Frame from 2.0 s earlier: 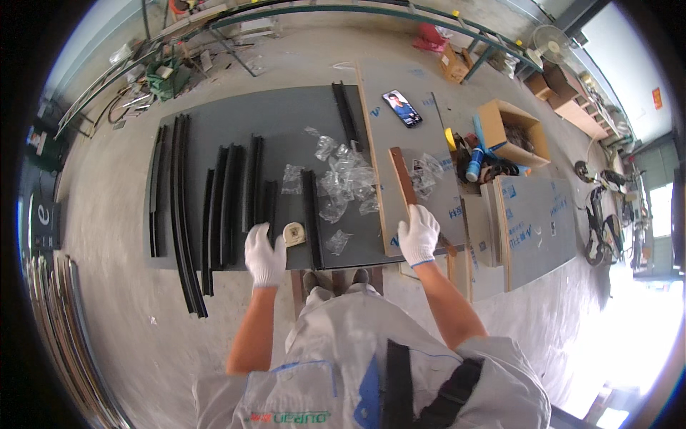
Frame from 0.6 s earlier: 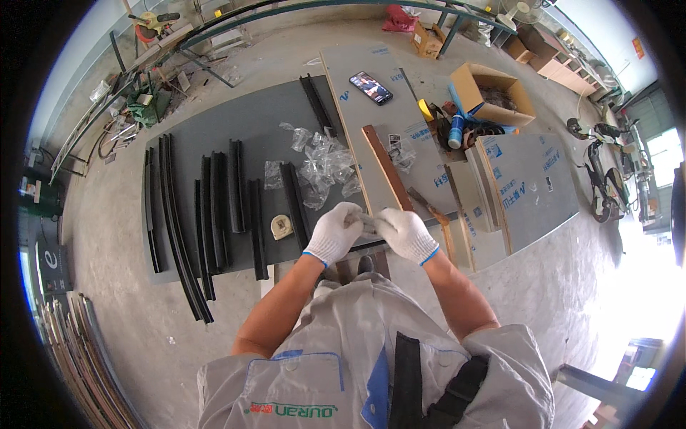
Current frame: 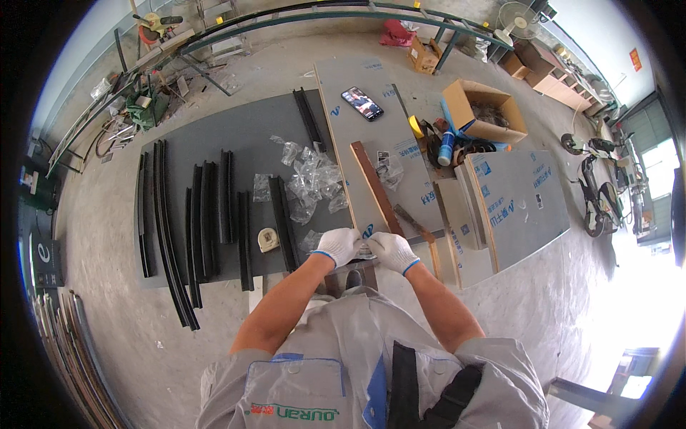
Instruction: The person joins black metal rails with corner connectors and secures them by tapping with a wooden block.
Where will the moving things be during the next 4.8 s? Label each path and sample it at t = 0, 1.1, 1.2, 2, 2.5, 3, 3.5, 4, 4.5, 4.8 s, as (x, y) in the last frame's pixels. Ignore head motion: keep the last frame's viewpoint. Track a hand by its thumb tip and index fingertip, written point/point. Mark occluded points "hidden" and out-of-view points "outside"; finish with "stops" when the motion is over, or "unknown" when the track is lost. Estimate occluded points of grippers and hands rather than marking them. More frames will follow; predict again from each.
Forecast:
small clear plastic bag: (364, 248) (369, 230) (369, 230) (371, 224) (373, 232) (375, 233) (372, 216) (321, 205) hidden hidden
crumpled clear plastic bag: (289, 152) (289, 152) (289, 152) (289, 152) (289, 152) (289, 152) (289, 152) (289, 152) (296, 143) (300, 137)
left hand: (362, 243)/(355, 243) (361, 223)/(358, 226) (362, 221)/(359, 224) (367, 226)/(369, 231) (373, 235)/(376, 231) (374, 233)/(373, 238) (358, 217)/(353, 220) (327, 208)/(330, 221) (312, 152)/(304, 155) (293, 148)/(296, 145)
right hand: (370, 243)/(371, 246) (376, 219)/(373, 231) (373, 224)/(371, 232) (377, 234)/(374, 236) (378, 238)/(378, 244) (376, 240)/(380, 240) (391, 215)/(397, 216) (387, 228)/(390, 222) (425, 283)/(426, 279) (430, 293)/(430, 292)

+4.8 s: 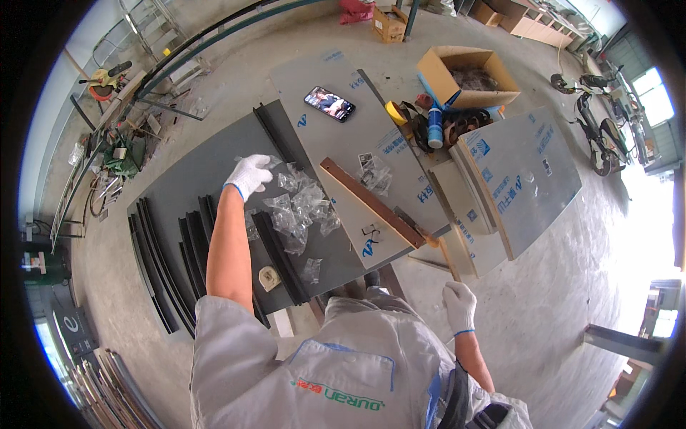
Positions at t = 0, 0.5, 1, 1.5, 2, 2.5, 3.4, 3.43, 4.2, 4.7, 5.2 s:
short black metal rail: (275, 134) (275, 134) (275, 134) (275, 134) (240, 116) (244, 344) (301, 402) (300, 402) (305, 406) (298, 419) (302, 406)
flat metal file: (416, 228) (416, 228) (416, 228) (416, 228) (416, 228) (426, 226) (314, 397) (316, 404) (322, 399) (325, 379) (315, 414)
crumpled clear plastic bag: (270, 163) (274, 185) hidden hidden hidden (242, 180) stops
left hand: (268, 174)/(271, 169) (274, 191)/(274, 194) (264, 165)/(259, 168) (276, 150)/(264, 155) (245, 126)/(250, 124) (233, 328)/(251, 318) (321, 401)/(311, 375) (318, 400)/(309, 375) (322, 404)/(314, 380) (316, 417)/(314, 394) (315, 398)/(301, 392)
right hand: (446, 290)/(446, 287) (455, 295)/(456, 291) (457, 289)/(457, 284) (446, 292)/(448, 288) (438, 254)/(443, 244) (439, 230)/(434, 221) (345, 386)/(336, 377) (346, 388)/(336, 380) (342, 384)/(344, 381) (342, 375)/(345, 371) (337, 400)/(341, 400)

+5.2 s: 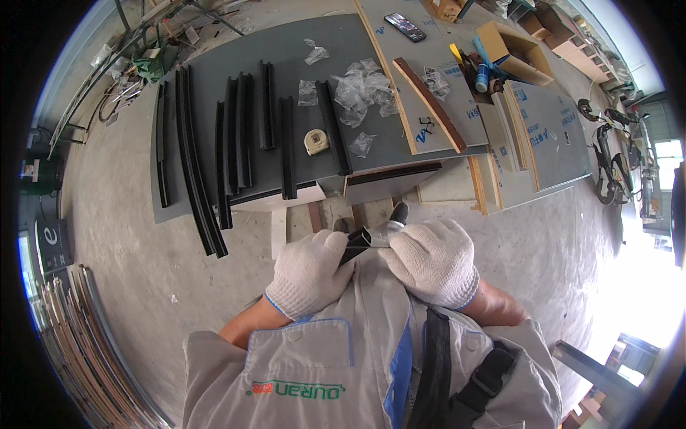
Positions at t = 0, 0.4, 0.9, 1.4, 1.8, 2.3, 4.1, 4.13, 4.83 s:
short black metal rail: (352, 247) (350, 257) (343, 255) (352, 254) (350, 263) (340, 255) stops
flat metal file: (384, 239) (387, 207) (394, 213) (380, 238) (387, 220) (386, 252) (383, 253) (388, 247) (387, 282)
left hand: (353, 261)/(338, 249) (351, 266)/(343, 250) (351, 266)/(343, 249) (357, 267)/(358, 240) (361, 286)/(365, 243) (357, 269)/(349, 234) (357, 266)/(344, 244) (357, 266)/(343, 244) (341, 259)/(336, 238)
right hand: (393, 251)/(402, 245) (392, 235)/(400, 235) (404, 223)/(412, 223) (405, 234)/(409, 225) (398, 227)/(403, 229) (403, 255)/(415, 252) (398, 259)/(409, 259) (400, 258)/(411, 259) (397, 284)/(408, 280)

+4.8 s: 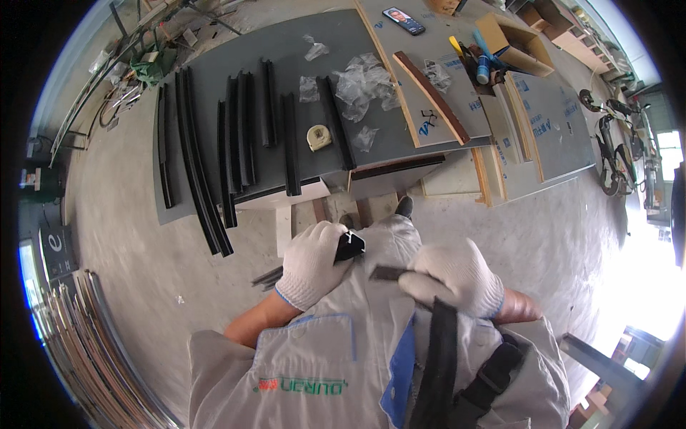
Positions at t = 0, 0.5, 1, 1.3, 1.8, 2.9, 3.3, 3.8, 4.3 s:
short black metal rail: (344, 248) (341, 237) (286, 219) (312, 213) (351, 236) (355, 253) (356, 250) (353, 257) (352, 251)
flat metal file: (394, 275) (384, 284) (391, 233) (416, 211) (390, 209) (399, 204) (381, 249) (392, 216) (394, 196)
left hand: (347, 253)/(342, 232) (351, 244)/(337, 221) (138, 217)/(181, 186) (227, 174)/(211, 157) (368, 253)/(354, 232) (373, 265)/(360, 237) (375, 259)/(353, 235) (372, 269)/(356, 237) (367, 269)/(360, 231)
right hand: (405, 277)/(415, 273) (394, 283)/(406, 279) (381, 248)/(383, 217) (392, 243)/(393, 222) (398, 237)/(395, 233) (405, 222)/(413, 221) (397, 254)/(408, 249) (395, 233)/(403, 234) (398, 214)/(405, 216)

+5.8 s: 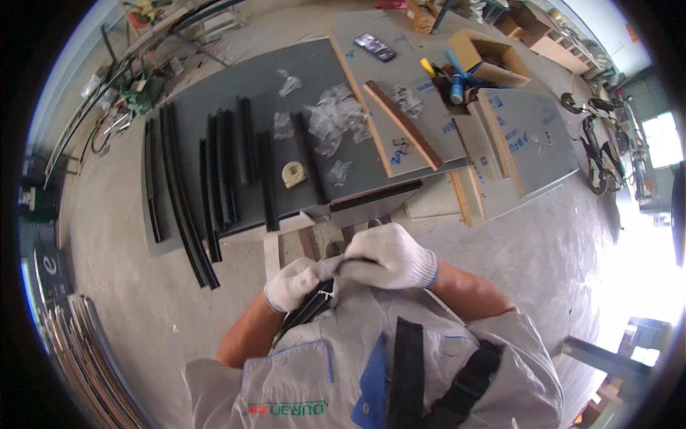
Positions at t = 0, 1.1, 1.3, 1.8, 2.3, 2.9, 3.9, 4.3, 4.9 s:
short black metal rail: (311, 304) (383, 248) (368, 218) (351, 238) (366, 232) (355, 221) (313, 203) (363, 190) (380, 199)
flat metal file: (345, 263) (443, 94) (410, 107) (377, 172) (438, 131) (456, 108) stops
small metal corner connector: (401, 148) (401, 148) (401, 148) (401, 148) (401, 148) (398, 150) (400, 119) (404, 144) (414, 156)
left hand: (309, 274)/(328, 296) (384, 210)/(383, 236) (388, 211)/(368, 222) (379, 257)/(346, 234) (370, 216)/(366, 225) (378, 229)/(361, 225) (333, 209)/(318, 198) (381, 198)/(365, 179) (397, 206)/(379, 184)
right hand: (347, 255)/(359, 249) (442, 99)/(447, 104) (418, 117)/(422, 124) (394, 193)/(403, 183) (440, 136)/(444, 142) (401, 156)/(403, 158) (408, 123)/(404, 120) (413, 166)/(413, 155) (414, 183)/(413, 170)

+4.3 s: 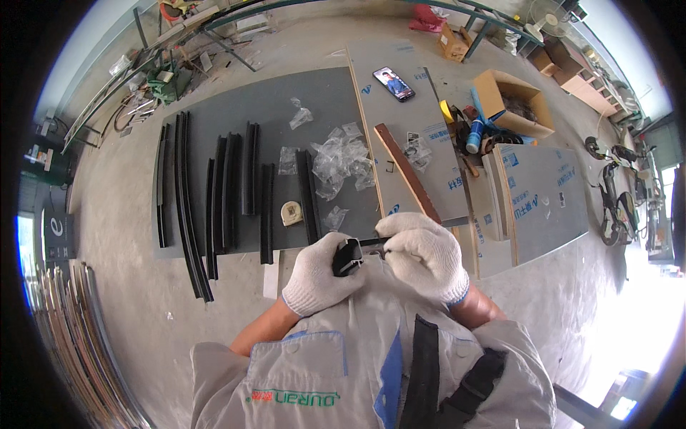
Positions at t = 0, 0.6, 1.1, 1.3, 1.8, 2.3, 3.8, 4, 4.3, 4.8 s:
reddish-brown wooden block: (407, 172) (407, 172) (407, 172) (407, 172) (407, 172) (407, 172) (349, 202) (346, 207) (350, 203) (435, 191)
short black metal rail: (345, 258) (360, 270) (356, 272) (354, 272) (356, 271) (353, 264) (320, 218) (326, 217) (328, 215) (326, 224)
small metal corner connector: (375, 248) (380, 264) (371, 269) (367, 271) (363, 267) (359, 260) (327, 210) (330, 212) (332, 215) (337, 220)
left hand: (361, 269)/(349, 248) (375, 279)/(362, 255) (371, 282)/(359, 258) (369, 282)/(357, 257) (370, 282)/(356, 255) (371, 275)/(357, 253) (326, 223)/(310, 207) (336, 222)/(320, 207) (334, 219)/(319, 203) (338, 225)/(324, 214)
right hand: (393, 251)/(393, 243) (389, 270)/(389, 261) (385, 274)/(384, 264) (383, 274)/(382, 267) (379, 273)/(375, 264) (381, 273)/(368, 258) (409, 267)/(404, 229) (406, 272)/(402, 235) (419, 257)/(417, 215) (431, 227)/(445, 208)

